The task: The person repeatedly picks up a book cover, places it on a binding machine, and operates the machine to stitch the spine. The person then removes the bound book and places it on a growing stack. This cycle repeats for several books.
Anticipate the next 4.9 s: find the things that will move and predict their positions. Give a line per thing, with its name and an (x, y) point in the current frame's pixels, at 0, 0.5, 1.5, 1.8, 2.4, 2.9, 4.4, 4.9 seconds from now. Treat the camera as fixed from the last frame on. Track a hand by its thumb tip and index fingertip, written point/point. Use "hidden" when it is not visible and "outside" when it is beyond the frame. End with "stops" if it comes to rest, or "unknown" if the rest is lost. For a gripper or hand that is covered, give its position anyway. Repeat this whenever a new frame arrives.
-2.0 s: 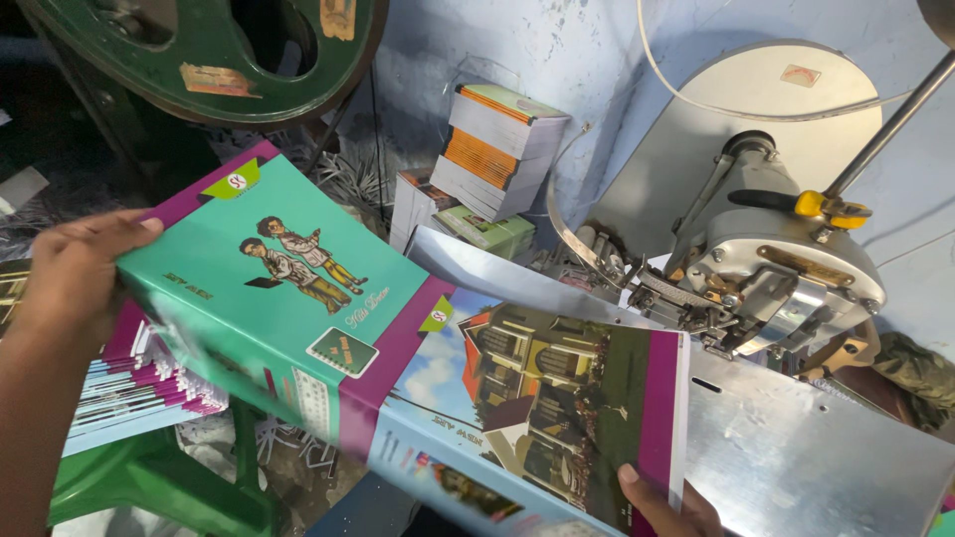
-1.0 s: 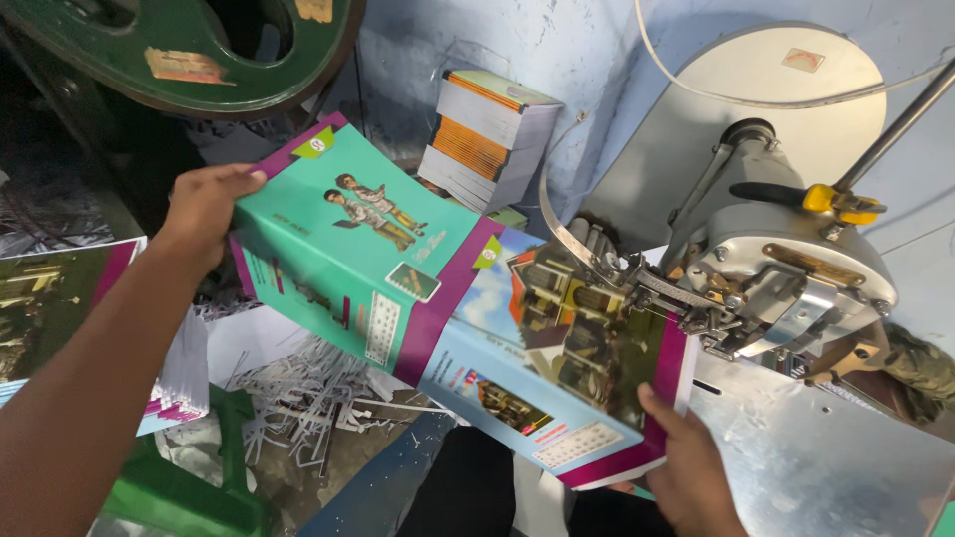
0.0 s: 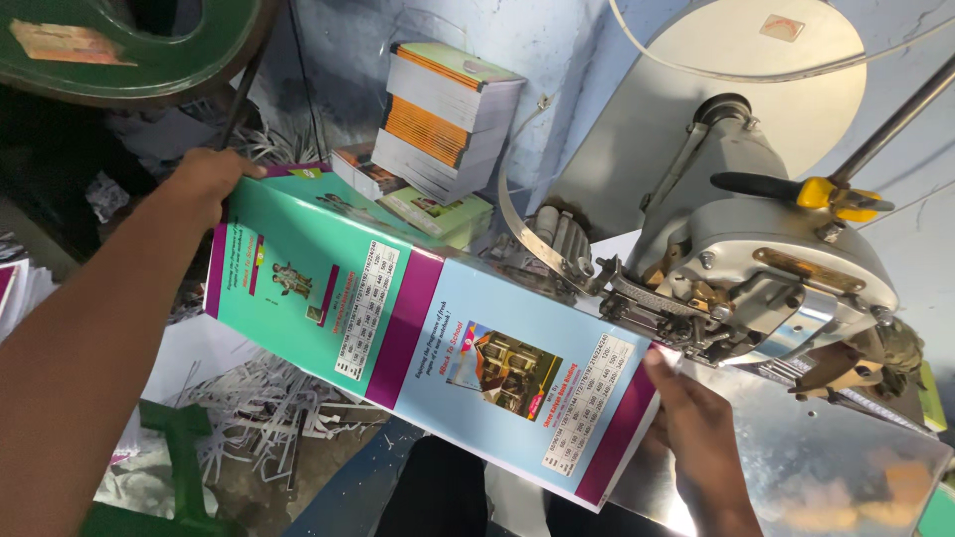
teal and blue notebook with purple stripes: (410, 321) (409, 327) (429, 334) (466, 347) (477, 350) (478, 353) (550, 383) (569, 390)
left hand: (260, 167)/(247, 168) (268, 151)/(268, 160) (274, 191)/(283, 184) (307, 203)/(315, 197) (319, 207)/(329, 202) (321, 209)/(330, 203) (385, 238)/(382, 224) (399, 247)/(396, 231)
right hand: (651, 364)/(636, 375) (640, 376)/(635, 380) (664, 375)/(674, 393) (699, 391)/(739, 405) (703, 396)/(735, 353) (707, 398)/(740, 356) (795, 436)/(826, 391) (712, 407)/(772, 374)

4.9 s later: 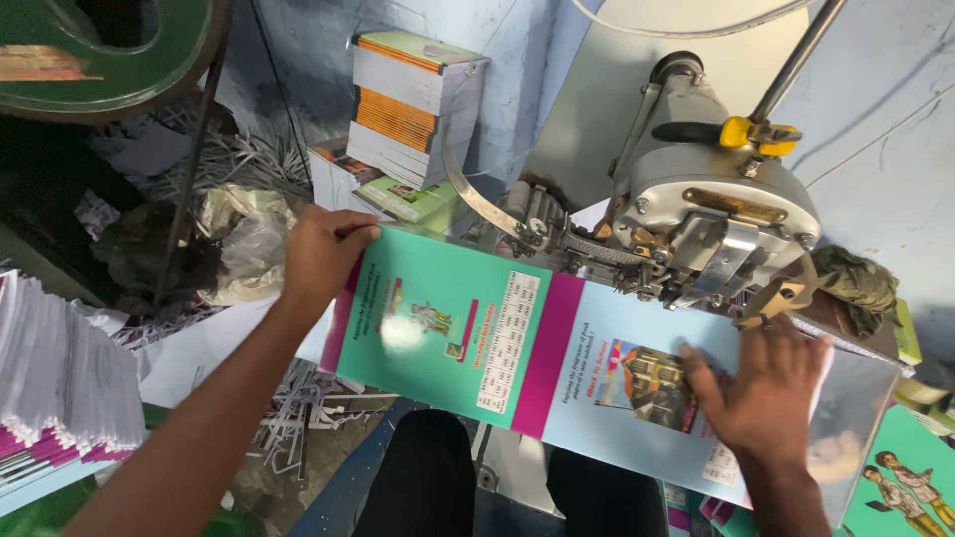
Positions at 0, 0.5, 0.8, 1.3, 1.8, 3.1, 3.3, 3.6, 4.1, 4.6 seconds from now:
teal and blue notebook with purple stripes: (548, 354) (580, 362) (590, 364) (591, 367) (612, 374) (689, 392) (708, 402) (738, 408) (766, 416) (770, 422)
left hand: (374, 232)/(370, 217) (403, 236)/(400, 223) (412, 239)/(408, 223) (416, 241)/(413, 224) (431, 246)/(416, 217) (481, 276)/(485, 256) (499, 280)/(506, 265) (526, 285)/(533, 273) (544, 301)/(556, 284) (547, 302)/(559, 286)
right hand: (686, 357)/(741, 321) (676, 359)/(717, 306) (686, 358)/(730, 309) (688, 363)/(735, 311) (682, 349)/(756, 329) (673, 358)/(738, 314) (672, 355)/(744, 319) (664, 360)/(710, 306) (693, 371)/(739, 317) (696, 371)/(749, 324)

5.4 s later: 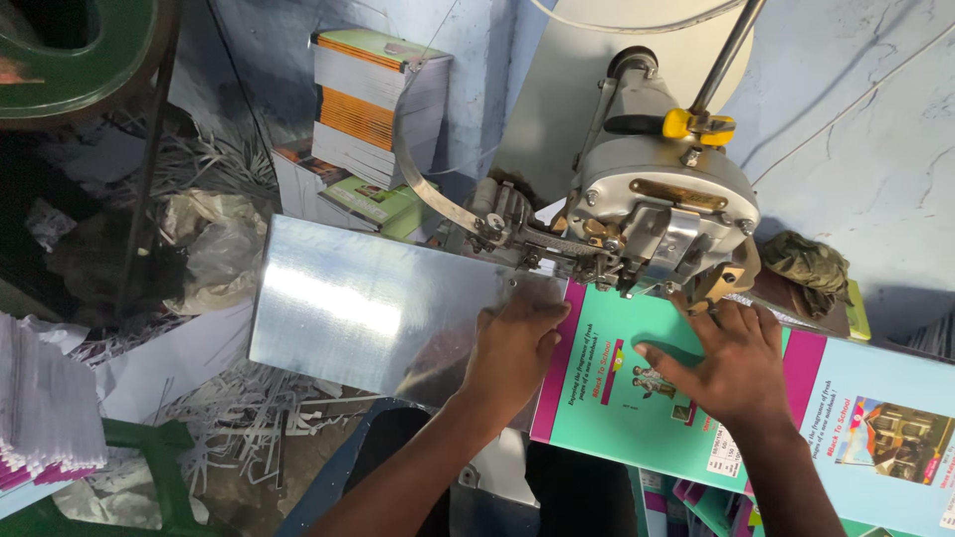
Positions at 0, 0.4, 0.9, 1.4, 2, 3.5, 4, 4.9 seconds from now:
teal and blue notebook with purple stripes: (791, 406) (798, 407) (806, 411) (831, 420) (895, 440) outside outside outside
left hand: (554, 335)/(567, 311) (562, 338)/(576, 311) (568, 340)/(583, 316) (585, 341)/(599, 317) (633, 351)/(652, 321) (719, 422)/(754, 367) (712, 427)/(749, 372) (641, 396)/(645, 363)
right hand: (642, 356)/(677, 296) (651, 359)/(686, 302) (661, 365)/(695, 308) (757, 391)/(748, 310) (818, 413)/(794, 329) outside outside/(924, 516) (765, 365)/(791, 320)

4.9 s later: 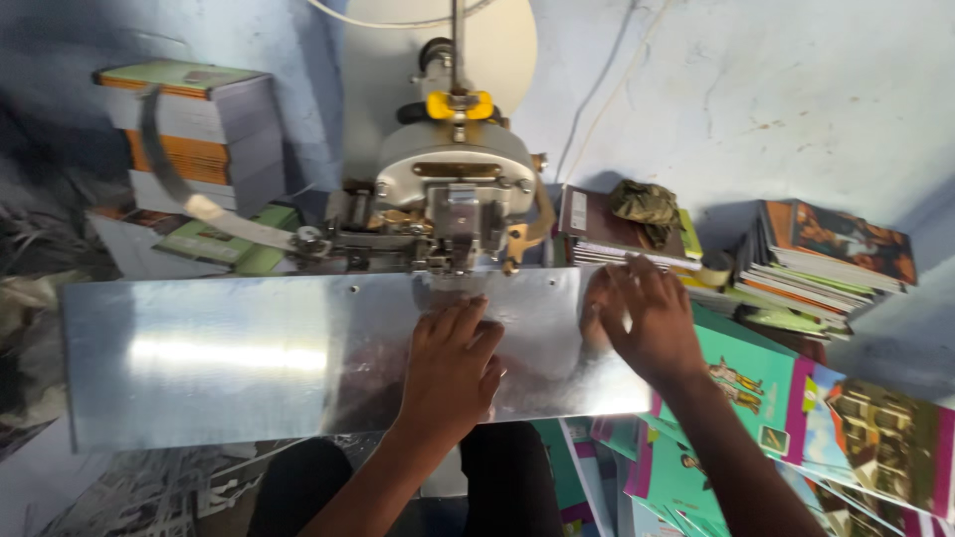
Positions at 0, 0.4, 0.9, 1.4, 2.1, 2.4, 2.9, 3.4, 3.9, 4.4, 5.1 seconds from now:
left hand: (498, 368)/(494, 336) (414, 374)/(412, 335) (285, 368)/(269, 334) (145, 406)/(114, 372) outside outside outside outside outside outside outside
right hand: (603, 309)/(613, 264) (485, 336)/(485, 302) (338, 350)/(312, 315) (186, 345)/(172, 285) (186, 344)/(185, 283) (185, 345)/(185, 282) (187, 343)/(191, 281) (185, 341)/(189, 282) outside/(27, 460) (2, 487)/outside (56, 469)/(50, 457)

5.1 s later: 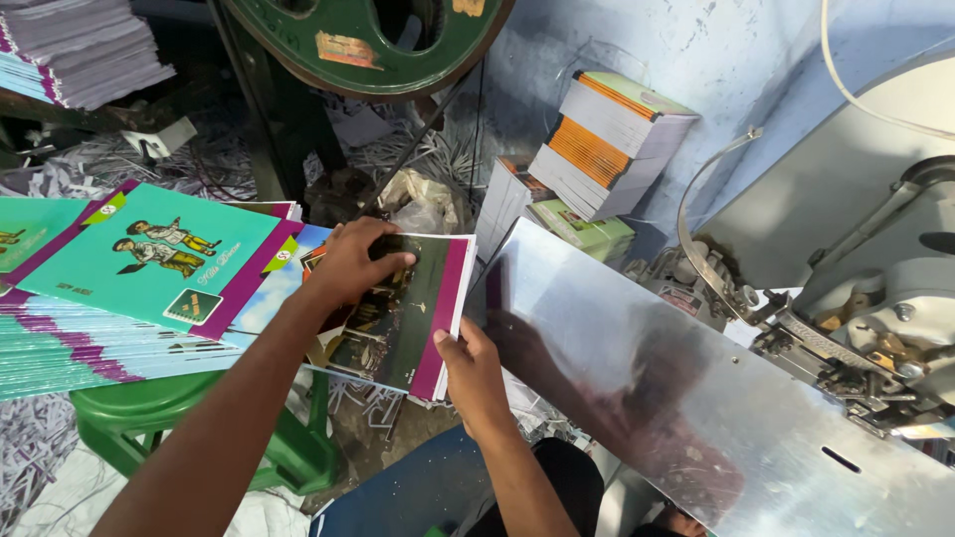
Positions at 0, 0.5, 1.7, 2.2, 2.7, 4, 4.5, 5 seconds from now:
teal and blue notebook with purple stripes: (251, 279) (259, 280) (406, 291) (426, 307) (459, 305) (461, 349) (489, 331) (525, 300)
left hand: (410, 262)/(395, 232) (410, 251)/(382, 226) (374, 176)/(354, 183) (313, 146)/(308, 157) (278, 210)/(275, 216) (302, 176)/(299, 186) (340, 176)/(344, 182) (389, 166)/(391, 170)
right hand: (438, 335)/(431, 321) (434, 342)/(443, 318) (586, 419)/(572, 408) (616, 444)/(606, 425) (657, 463)/(649, 450) (685, 495)/(684, 479) (681, 460)/(678, 431) (739, 407)/(718, 402)

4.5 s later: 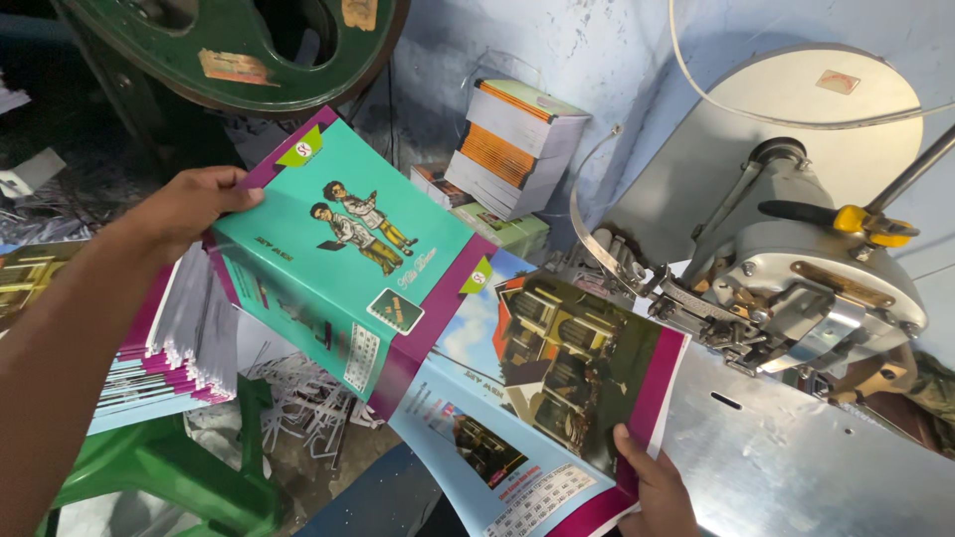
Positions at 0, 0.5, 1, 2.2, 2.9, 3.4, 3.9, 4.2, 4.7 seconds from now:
teal and blue notebook with purple stripes: (421, 331) (453, 302) (467, 300) (466, 319) (469, 322) (502, 337) (514, 343) (525, 350) (530, 352)
left hand: (260, 193)/(265, 200) (313, 180)/(316, 184) (347, 175)/(349, 180) (352, 181)/(360, 181) (358, 184)/(361, 181) (385, 199)/(397, 201) (395, 202)/(405, 205) (403, 209)/(413, 209) (407, 209)/(416, 209)
right hand: (618, 431)/(615, 405) (663, 375)/(647, 374) (674, 421)/(660, 412) (676, 373)/(698, 423) (672, 380)/(712, 416) (715, 396)/(761, 430) (727, 400)/(777, 376) (744, 413)/(790, 383) (749, 419)/(791, 386)

